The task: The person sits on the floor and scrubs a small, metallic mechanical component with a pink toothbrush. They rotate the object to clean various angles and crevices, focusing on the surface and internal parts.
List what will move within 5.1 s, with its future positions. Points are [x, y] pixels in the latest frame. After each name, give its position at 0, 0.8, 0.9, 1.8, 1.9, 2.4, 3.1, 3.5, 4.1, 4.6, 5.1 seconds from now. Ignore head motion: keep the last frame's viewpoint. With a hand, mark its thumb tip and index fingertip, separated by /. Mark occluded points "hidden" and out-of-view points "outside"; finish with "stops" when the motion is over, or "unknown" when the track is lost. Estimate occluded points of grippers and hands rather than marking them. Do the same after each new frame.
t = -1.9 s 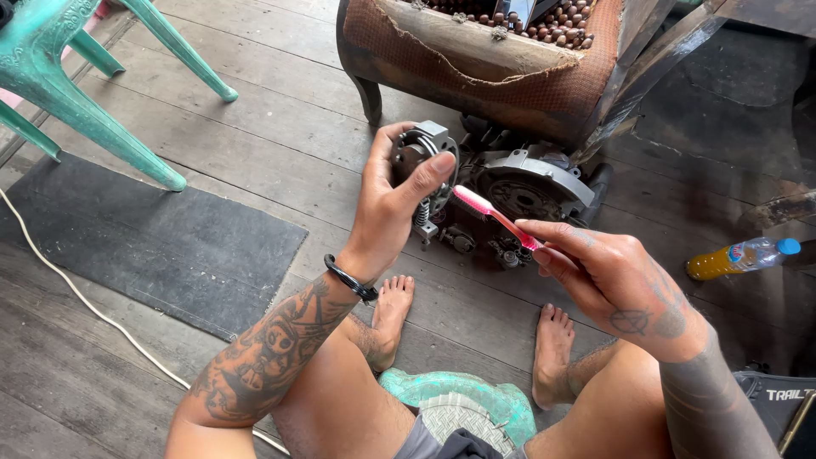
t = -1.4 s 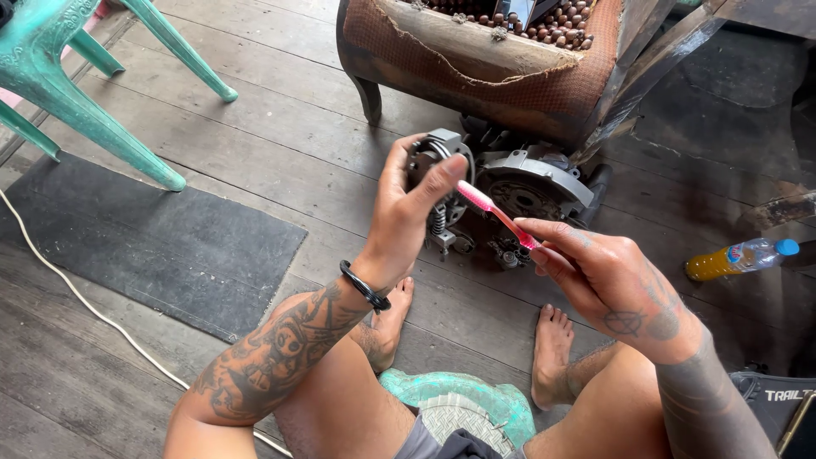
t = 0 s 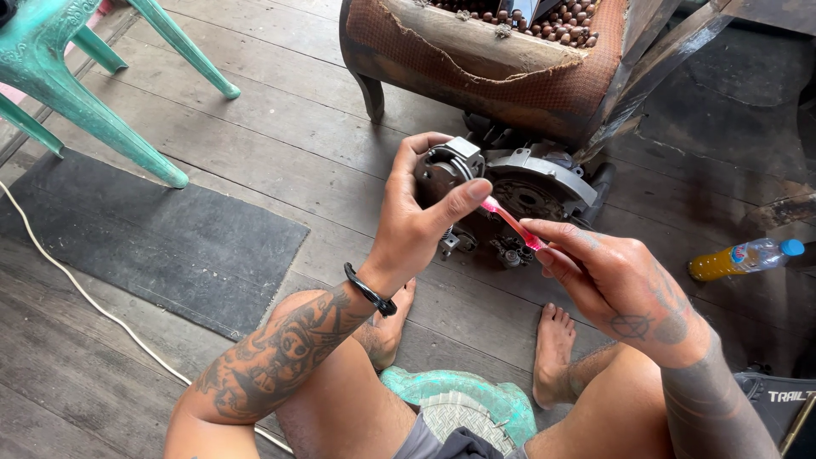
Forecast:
round metal mechanical component: [447, 181] [445, 179] [449, 179] [443, 176] [445, 177] [461, 190] [459, 188] [455, 182] [458, 185] [472, 200] [447, 180]
pink toothbrush: [519, 229] [535, 229] [523, 233] [528, 233] [528, 232] [526, 235] [532, 244] [538, 236] [538, 234] [542, 269] [530, 234]
left hand: [482, 186]/[452, 145] [479, 185]/[449, 141] [483, 189]/[455, 143] [473, 181]/[446, 140] [475, 182]/[448, 142] [497, 202]/[471, 157] [494, 197]/[470, 152] [489, 189]/[463, 149] [490, 195]/[467, 151] [511, 221]/[486, 171] [467, 167]/[453, 148]
right hand: [540, 262]/[521, 227] [560, 261]/[539, 224] [549, 263]/[525, 231] [555, 266]/[533, 234] [554, 267]/[532, 232] [550, 266]/[528, 235] [559, 277]/[530, 244] [565, 267]/[540, 237] [565, 267]/[539, 232] [569, 292]/[531, 267] [556, 266]/[532, 237]

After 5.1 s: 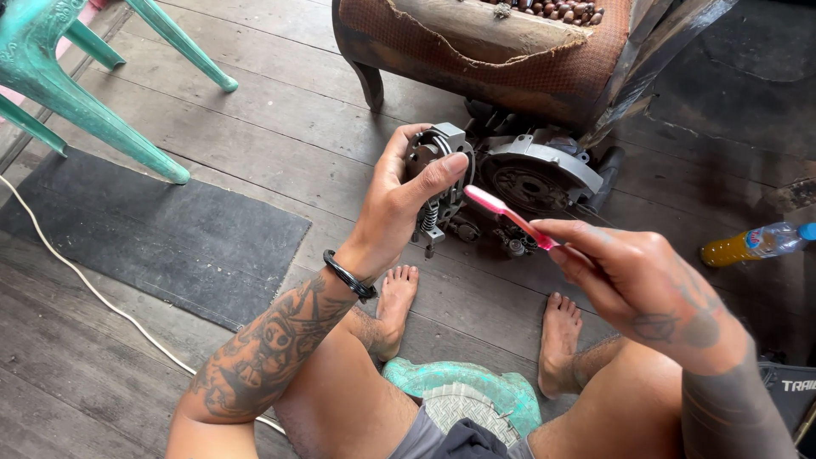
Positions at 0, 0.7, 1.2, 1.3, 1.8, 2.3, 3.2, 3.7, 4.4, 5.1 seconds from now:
round metal mechanical component: [439, 173] [450, 180] [438, 166] [434, 164] [459, 185] [452, 178] [469, 184] [469, 150] [467, 420] [446, 428]
pink toothbrush: [527, 228] [529, 229] [525, 275] [529, 249] [526, 235] [537, 230] [532, 229] [614, 267] [542, 408] [506, 457]
left hand: [458, 160]/[444, 139] [481, 181]/[462, 150] [466, 163]/[444, 133] [459, 159]/[441, 133] [495, 191]/[472, 154] [485, 181]/[464, 148] [504, 186]/[483, 157] [439, 91]/[492, 119] [457, 372]/[497, 388] [451, 392]/[479, 387]
right hand: [554, 261]/[529, 231] [552, 261]/[530, 230] [557, 297]/[530, 285] [564, 277]/[534, 256] [552, 266]/[526, 237] [562, 258]/[537, 232] [549, 252]/[531, 235] [639, 300]/[628, 292] [525, 421]/[531, 405] outside/[498, 450]

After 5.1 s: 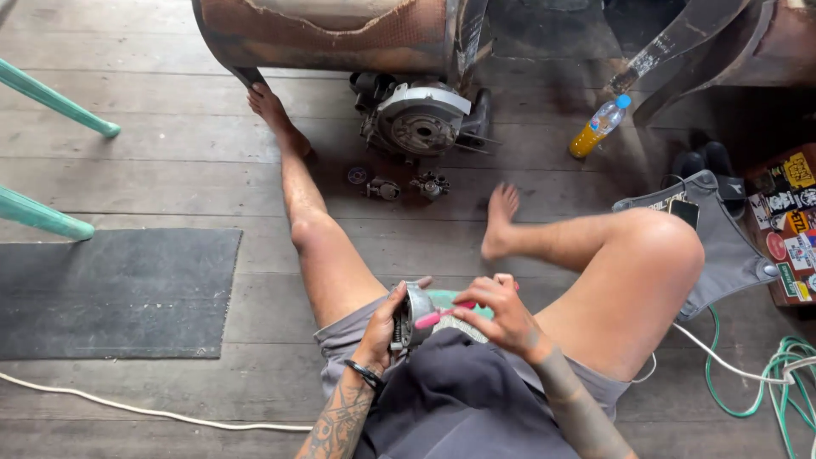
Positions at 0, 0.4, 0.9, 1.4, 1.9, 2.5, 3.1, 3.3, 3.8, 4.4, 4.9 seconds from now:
round metal mechanical component: [412, 319] [406, 280] [430, 258] [420, 238] [431, 250] [426, 244] [426, 246] [425, 254] [420, 254] stops
pink toothbrush: [459, 307] [446, 253] [470, 242] [462, 237] [463, 242] [470, 238] [473, 241] [471, 241] [468, 243] [474, 236] [469, 236]
left hand: [404, 284]/[428, 280] [393, 254]/[408, 256] [418, 235]/[425, 236] [410, 217]/[428, 221] [427, 232]/[435, 227] [424, 223]/[440, 226] [426, 226]/[439, 232] [419, 231]/[431, 236] [416, 229]/[430, 235] [415, 228]/[431, 242] [415, 234]/[432, 249]
right hand: [451, 314]/[452, 307] [433, 260]/[437, 252] [463, 243]/[467, 242] [451, 237]/[457, 236] [452, 245]/[460, 241] [459, 239]/[465, 238] [464, 239]/[468, 241] [462, 239]/[466, 241] [459, 244]/[463, 242] [465, 235]/[469, 233] [461, 236]/[463, 235]

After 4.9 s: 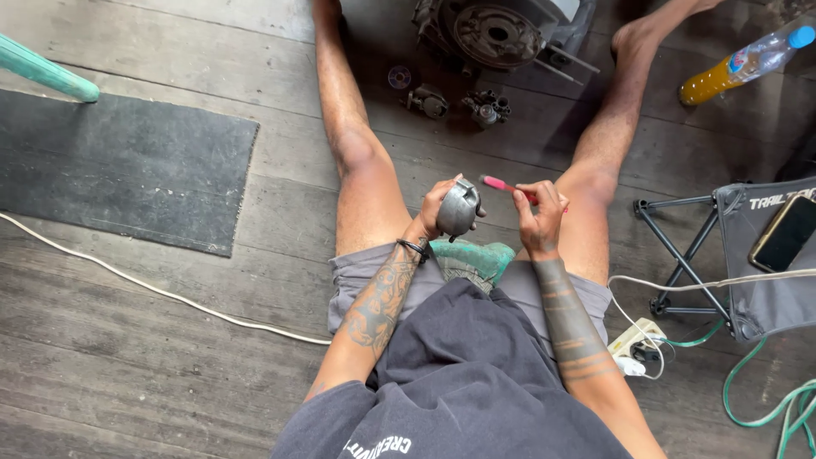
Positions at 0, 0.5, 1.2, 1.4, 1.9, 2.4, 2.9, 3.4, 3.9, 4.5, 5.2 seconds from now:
round metal mechanical component: [458, 208] [468, 201] [459, 191] [455, 184] [446, 176] [448, 182] [448, 188] [448, 181] [455, 181] [439, 183] [438, 183]
pink toothbrush: [523, 193] [529, 190] [518, 191] [515, 189] [496, 202] [510, 190] [503, 200] [500, 204] [501, 204] [510, 200] [498, 205]
left hand: [458, 176]/[474, 198] [466, 176]/[474, 189] [448, 168]/[459, 168] [444, 164]/[452, 166] [435, 157]/[452, 156] [439, 161]/[453, 167] [441, 163]/[454, 172] [439, 155]/[442, 163] [449, 163]/[440, 166] [425, 163]/[442, 163] [420, 155]/[450, 166]
right hand: [514, 191]/[516, 189] [521, 188]/[526, 186] [508, 187]/[512, 187] [505, 187]/[510, 185] [485, 201]/[490, 197] [501, 188]/[508, 186] [489, 199]/[499, 196] [484, 206]/[491, 201] [487, 205]/[494, 201] [499, 197]/[504, 196] [486, 204]/[489, 202]

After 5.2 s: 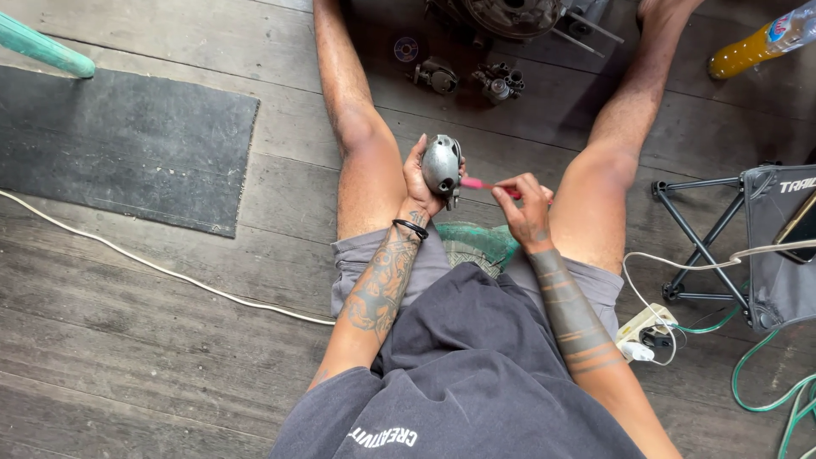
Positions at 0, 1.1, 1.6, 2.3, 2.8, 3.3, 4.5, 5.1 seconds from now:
right hand: [492, 189]/[496, 187] [495, 185]/[500, 182] [501, 180]/[505, 177] [503, 180]/[510, 178] [500, 183]/[505, 180] [494, 187]/[499, 184] [503, 185]/[509, 181] [501, 187]/[508, 182]

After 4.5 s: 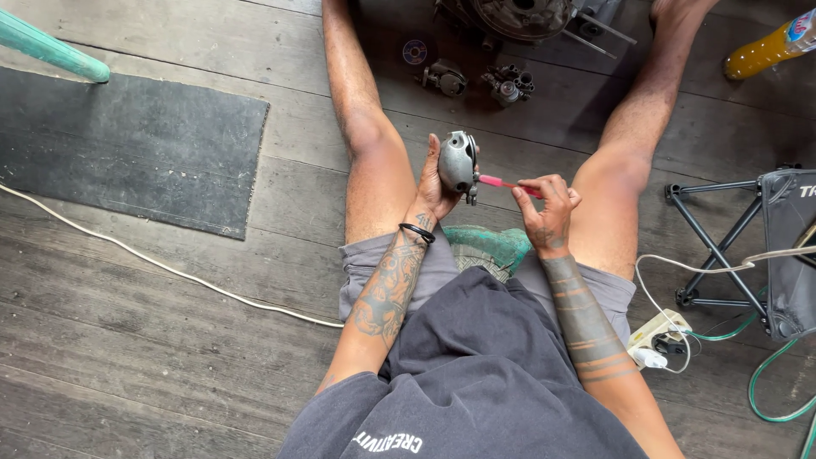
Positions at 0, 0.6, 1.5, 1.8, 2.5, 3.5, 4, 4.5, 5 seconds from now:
round metal mechanical component: [459, 163] [453, 165] [455, 167] [452, 167] [454, 167] [464, 171] [463, 172] [467, 175] [470, 176]
left hand: [432, 136]/[469, 141] [431, 135]/[470, 138] [436, 138]/[475, 139] [432, 137]/[472, 138] [434, 139]/[466, 137] [446, 139]/[471, 144] [449, 139]/[473, 148] [455, 141]/[475, 148] [457, 142]/[479, 148]

